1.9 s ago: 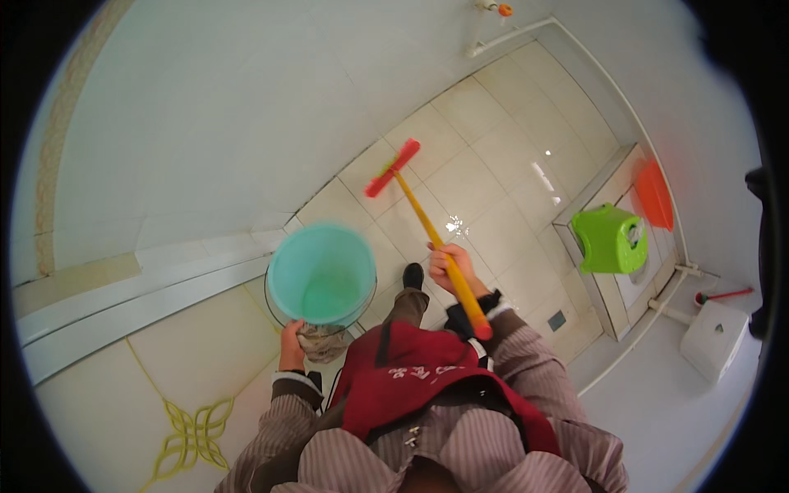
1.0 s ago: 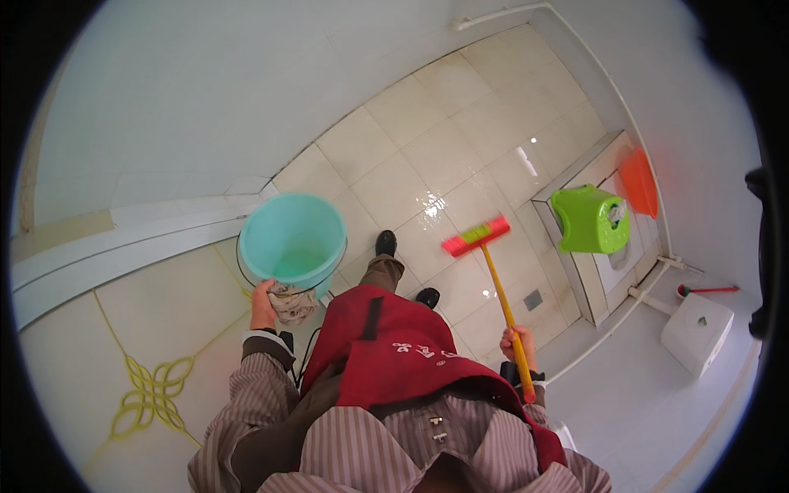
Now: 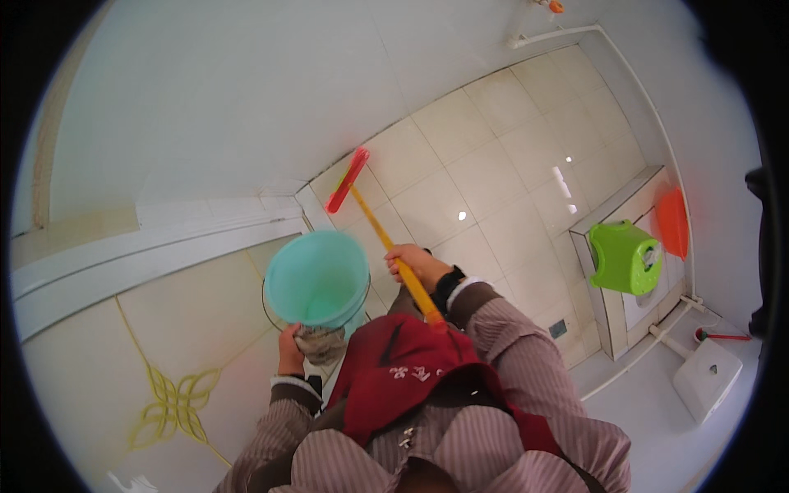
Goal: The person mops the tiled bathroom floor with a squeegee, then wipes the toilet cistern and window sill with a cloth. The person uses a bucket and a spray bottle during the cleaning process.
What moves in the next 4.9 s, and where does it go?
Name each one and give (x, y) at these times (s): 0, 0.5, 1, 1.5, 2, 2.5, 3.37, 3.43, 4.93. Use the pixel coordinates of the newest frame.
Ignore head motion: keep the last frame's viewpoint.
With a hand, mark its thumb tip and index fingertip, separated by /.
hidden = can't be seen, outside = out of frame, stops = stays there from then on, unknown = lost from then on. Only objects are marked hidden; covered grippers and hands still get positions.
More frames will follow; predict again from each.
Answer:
red squeegee broom with yellow handle: (377, 227) (450, 213) (563, 328) (447, 253) (333, 232) (493, 153) (605, 222) (608, 227) (631, 141)
turquoise plastic bucket: (317, 281) (315, 270) (325, 283) (337, 323) (327, 311) (332, 267) (437, 131) (440, 126) (512, 89)
crumpled beige cloth: (322, 344) (329, 332) (341, 340) (358, 367) (346, 369) (338, 331) (424, 198) (425, 194) (484, 118)
left hand: (297, 322)/(303, 317) (301, 313)/(306, 307) (314, 324)/(320, 321) (330, 354)/(333, 351) (322, 356)/(324, 349) (315, 309)/(319, 305) (403, 164)/(403, 164) (408, 154)/(408, 155) (480, 96)/(474, 94)
right hand: (387, 256)/(393, 259) (481, 256)/(480, 252) (567, 341)/(570, 346) (491, 312)/(491, 304) (347, 242)/(353, 244) (496, 174)/(500, 178) (611, 257)/(610, 261) (615, 261)/(614, 263) (639, 170)/(638, 172)

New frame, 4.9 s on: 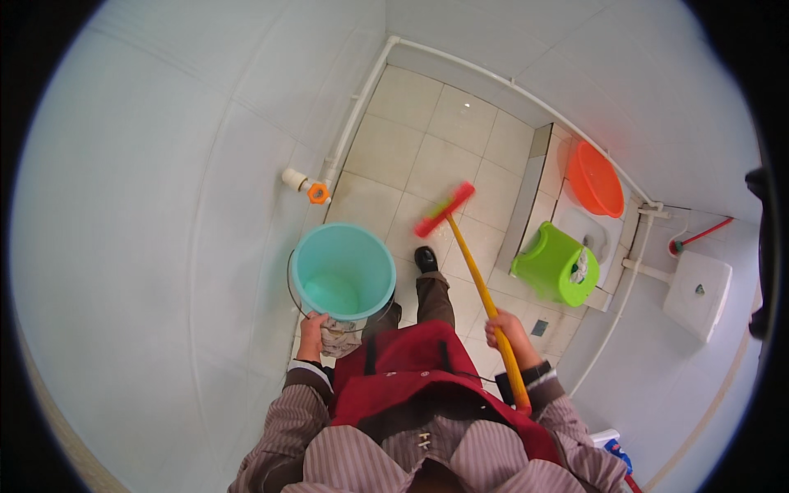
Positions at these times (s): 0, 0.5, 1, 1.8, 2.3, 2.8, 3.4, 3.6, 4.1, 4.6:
red squeegee broom with yellow handle: (477, 274) (442, 114) (543, 212) (537, 204) (502, 333) (501, 353) (523, 395) (472, 388) (476, 383) (505, 392)
turquoise plastic bucket: (343, 272) (351, 262) (384, 237) (403, 230) (382, 268) (368, 297) (384, 327) (372, 328) (343, 326) (369, 305)
crumpled beige cloth: (340, 339) (362, 333) (385, 312) (373, 303) (346, 327) (336, 349) (347, 372) (336, 372) (314, 371) (336, 349)
left hand: (325, 316)/(319, 320) (340, 314)/(339, 310) (365, 287)/(364, 288) (363, 271)/(358, 274) (341, 294)/(335, 298) (331, 326)/(331, 316) (341, 350)/(343, 344) (329, 353)/(331, 345) (308, 350)/(309, 344) (336, 331)/(335, 329)
right hand: (490, 319)/(492, 318) (460, 128)/(466, 133) (561, 250)/(555, 249) (532, 236)/(529, 242) (493, 362)/(492, 362) (502, 378)/(501, 379) (509, 427)/(510, 413) (469, 423)/(467, 405) (473, 409)/(473, 400) (487, 431)/(497, 416)

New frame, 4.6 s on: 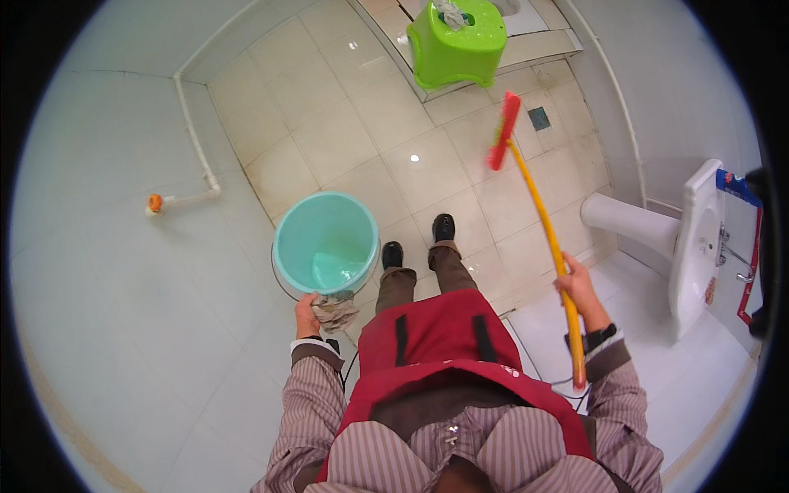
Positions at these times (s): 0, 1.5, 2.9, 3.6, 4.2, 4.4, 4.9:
red squeegee broom with yellow handle: (542, 211) (521, 211) (581, 235) (631, 216) (638, 185) (636, 166) (645, 169)
turquoise plastic bucket: (325, 245) (344, 277) stops
crumpled beige cloth: (334, 311) (386, 364) (309, 261) (330, 180) (403, 133) (435, 128) (445, 126)
left hand: (317, 293)/(318, 293) (357, 351)/(376, 353) (284, 223)/(292, 237) (317, 129)/(326, 152) (388, 84)/(385, 110) (419, 78)/(415, 105) (420, 75)/(422, 100)
right hand: (563, 280)/(564, 252) (556, 270)/(558, 245) (583, 230)/(584, 236) (631, 241)/(629, 246) (631, 178)/(630, 183) (627, 168)/(627, 173) (633, 161)/(632, 164)

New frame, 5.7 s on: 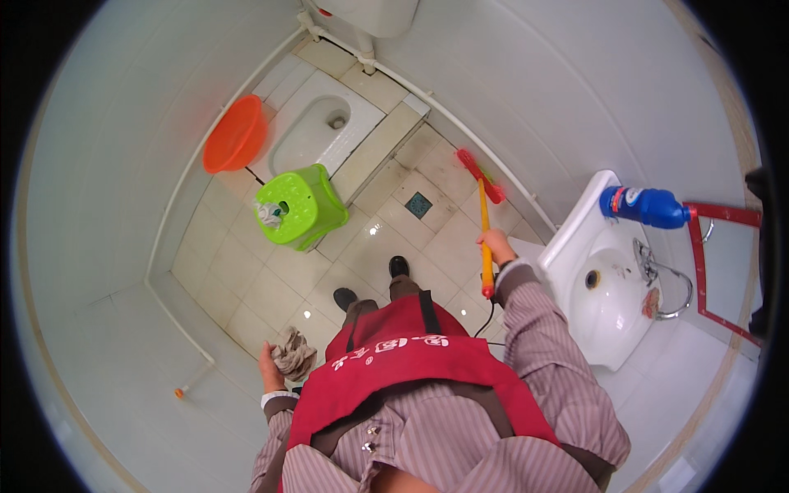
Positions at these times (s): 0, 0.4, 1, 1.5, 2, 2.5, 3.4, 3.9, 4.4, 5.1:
red squeegee broom with yellow handle: (485, 217) (460, 238) (450, 213) (457, 218) (446, 192) (440, 239) (424, 266) (424, 234) (418, 264) (413, 253)
crumpled beige cloth: (293, 355) (302, 364) (302, 357) (302, 348) (305, 356) (308, 355) (300, 360) (299, 364) (303, 360) (310, 371)
left hand: (263, 345)/(275, 348) (271, 352)/(282, 354) (272, 346)/(283, 349) (274, 335)/(284, 338) (276, 346)/(286, 348) (279, 346)/(289, 348) (273, 347)/(282, 350) (271, 355)/(281, 357) (276, 350)/(285, 352) (282, 364)/(292, 365)
right hand: (474, 241)/(476, 243) (463, 268)/(464, 265) (456, 267)/(460, 257) (458, 266)/(462, 259) (450, 233)/(452, 226) (465, 291)/(461, 270) (428, 291)/(435, 293) (428, 269)/(432, 271) (451, 314)/(453, 307) (457, 294)/(452, 274)

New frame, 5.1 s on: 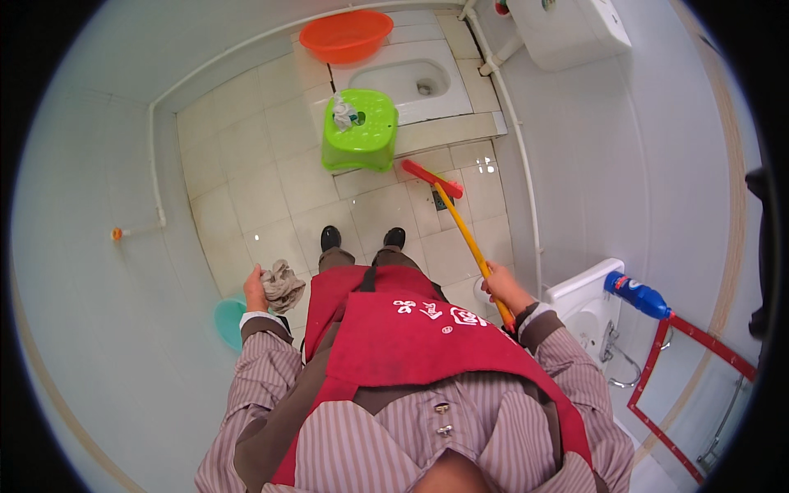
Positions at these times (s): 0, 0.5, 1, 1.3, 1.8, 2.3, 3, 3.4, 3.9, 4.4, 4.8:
red squeegee broom with yellow handle: (464, 229) (457, 235) (338, 264) (370, 258) (437, 261) (449, 239) (423, 282) (384, 278) (445, 277) (316, 288) (343, 290)
crumpled beige cloth: (282, 287) (293, 321) (270, 348) (278, 378) (275, 364) (279, 363) (290, 362) (295, 368) (297, 363) (304, 388) (299, 390)
left hand: (257, 265)/(265, 271) (264, 301)/(273, 306) (243, 337)/(252, 342) (251, 367)/(259, 370) (245, 356)/(255, 359) (250, 350)/(260, 353) (263, 351)/(271, 353) (266, 358)/(275, 359) (268, 359)/(277, 360) (277, 381)/(286, 382) (276, 386)/(284, 387)
right hand: (484, 283)/(483, 266) (493, 293)/(487, 277) (377, 270)/(380, 273) (418, 268)/(418, 272) (468, 276)/(470, 280) (462, 264)/(460, 270) (458, 316)/(458, 317) (430, 304)/(432, 305) (472, 310)/(472, 303) (354, 308)/(352, 301) (391, 313)/(393, 312)

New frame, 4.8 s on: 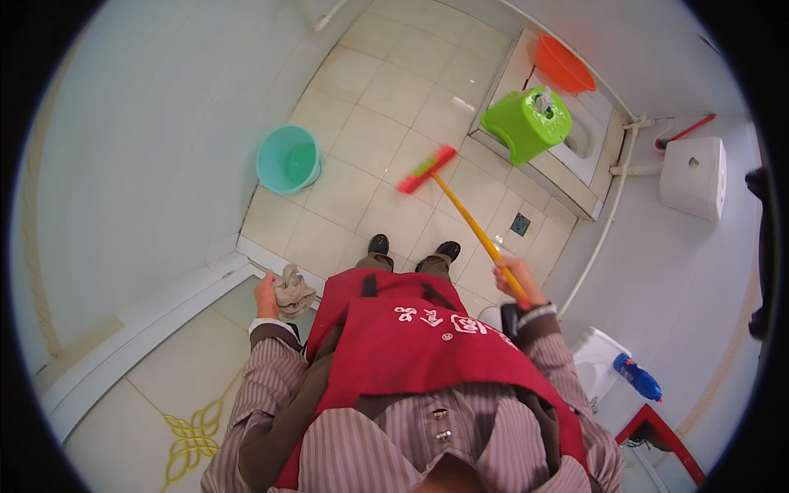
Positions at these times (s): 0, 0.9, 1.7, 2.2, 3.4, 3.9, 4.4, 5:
red squeegee broom with yellow handle: (465, 213) (379, 217) (545, 269) (518, 309) (570, 269) (589, 251) (561, 252) (557, 242)
crumpled beige cloth: (293, 292) (293, 307) (323, 237) (366, 122) (403, 170) (378, 186) (379, 200) (378, 195)
left hand: (269, 270)/(277, 278) (271, 287)/(277, 294) (308, 204)/(311, 215) (370, 91)/(368, 103) (403, 135)/(400, 146) (374, 150)/(373, 162) (377, 162)/(375, 173) (374, 157)/(373, 169)
right hand: (500, 263)/(500, 264) (422, 253)/(424, 256) (544, 320)/(543, 308) (511, 338)/(508, 342) (558, 272)/(558, 275) (579, 266)/(577, 270) (547, 287)/(548, 281) (549, 282)/(547, 279)

